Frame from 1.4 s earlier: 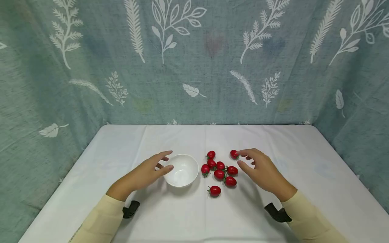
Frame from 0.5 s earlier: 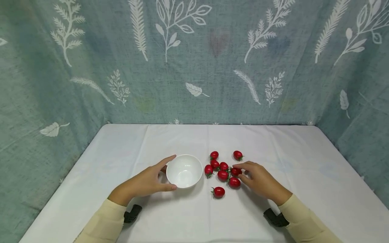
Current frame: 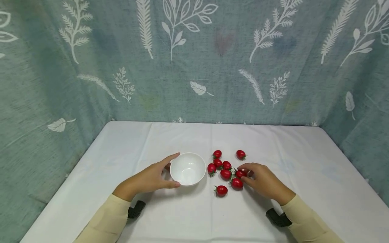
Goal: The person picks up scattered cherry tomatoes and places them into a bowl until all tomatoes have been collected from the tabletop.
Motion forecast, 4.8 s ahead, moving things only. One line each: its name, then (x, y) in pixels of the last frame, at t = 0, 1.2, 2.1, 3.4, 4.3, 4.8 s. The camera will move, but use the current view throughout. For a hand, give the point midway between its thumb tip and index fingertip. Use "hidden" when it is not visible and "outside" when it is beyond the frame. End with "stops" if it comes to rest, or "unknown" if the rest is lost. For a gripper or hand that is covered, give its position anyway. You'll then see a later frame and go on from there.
red cherry tomato: (240, 173) (210, 167) (193, 170) (192, 184) stops
right hand: (232, 174) (202, 168) (185, 170) (198, 168) (225, 153) (231, 154)

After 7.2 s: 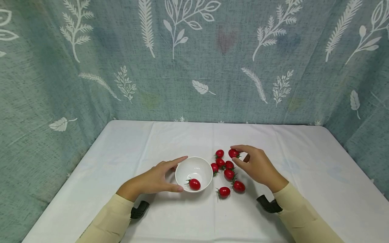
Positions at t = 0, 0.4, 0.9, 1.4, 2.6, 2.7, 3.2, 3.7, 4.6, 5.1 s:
red cherry tomato: (233, 153) (227, 156) (210, 166) (201, 169) (197, 176) stops
right hand: (224, 154) (216, 158) (200, 167) (192, 171) (188, 177) (188, 177) (190, 173) (203, 167) (219, 162) (221, 164)

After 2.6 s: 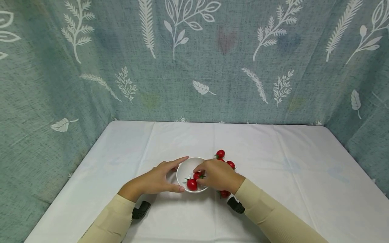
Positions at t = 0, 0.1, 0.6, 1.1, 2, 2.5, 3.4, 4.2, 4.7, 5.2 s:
red cherry tomato: (230, 165) (230, 165) (230, 165) (230, 165) (230, 165) (231, 164) (232, 163) (223, 160) (209, 170) (206, 175)
right hand: (188, 177) (188, 177) (191, 173) (203, 167) (220, 162) (221, 164) (222, 163) (213, 161) (200, 170) (196, 176)

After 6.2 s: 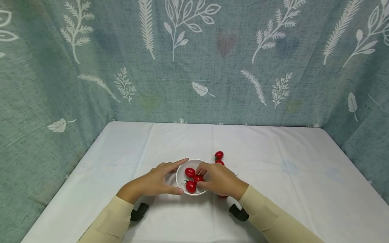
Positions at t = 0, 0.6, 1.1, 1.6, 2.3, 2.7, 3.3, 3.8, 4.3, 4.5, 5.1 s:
red cherry tomato: (219, 163) (219, 163) (219, 163) (219, 163) (219, 163) (220, 164) (221, 166) (221, 165) (218, 162) (216, 162) (206, 169)
right hand: (190, 180) (189, 181) (194, 176) (205, 165) (211, 164) (211, 166) (211, 168) (211, 167) (209, 165) (206, 164) (196, 170)

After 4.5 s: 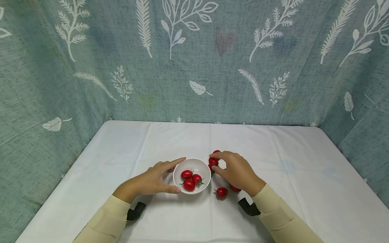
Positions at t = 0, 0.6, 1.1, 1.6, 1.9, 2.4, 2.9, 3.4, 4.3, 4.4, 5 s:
red cherry tomato: (213, 161) (203, 168) (198, 176) (197, 178) (196, 179) (195, 179) (195, 179) (195, 182) stops
right hand: (204, 164) (193, 170) (188, 177) (186, 178) (185, 178) (185, 179) (186, 180) (186, 182) (192, 171) (194, 169) (202, 164)

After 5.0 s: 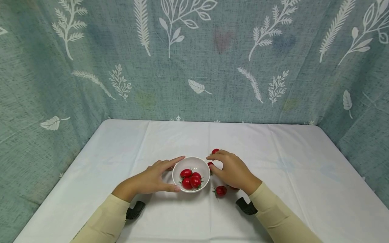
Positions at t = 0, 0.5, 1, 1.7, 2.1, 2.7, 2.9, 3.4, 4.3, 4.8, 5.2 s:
red cherry tomato: (210, 166) (210, 166) (212, 168) (213, 168) (213, 168) (213, 168) (213, 168) (214, 163) (203, 167) (201, 174) (200, 173)
right hand: (201, 163) (202, 166) (203, 170) (205, 170) (204, 171) (205, 170) (205, 169) (205, 164) (194, 169) (193, 174) (193, 173)

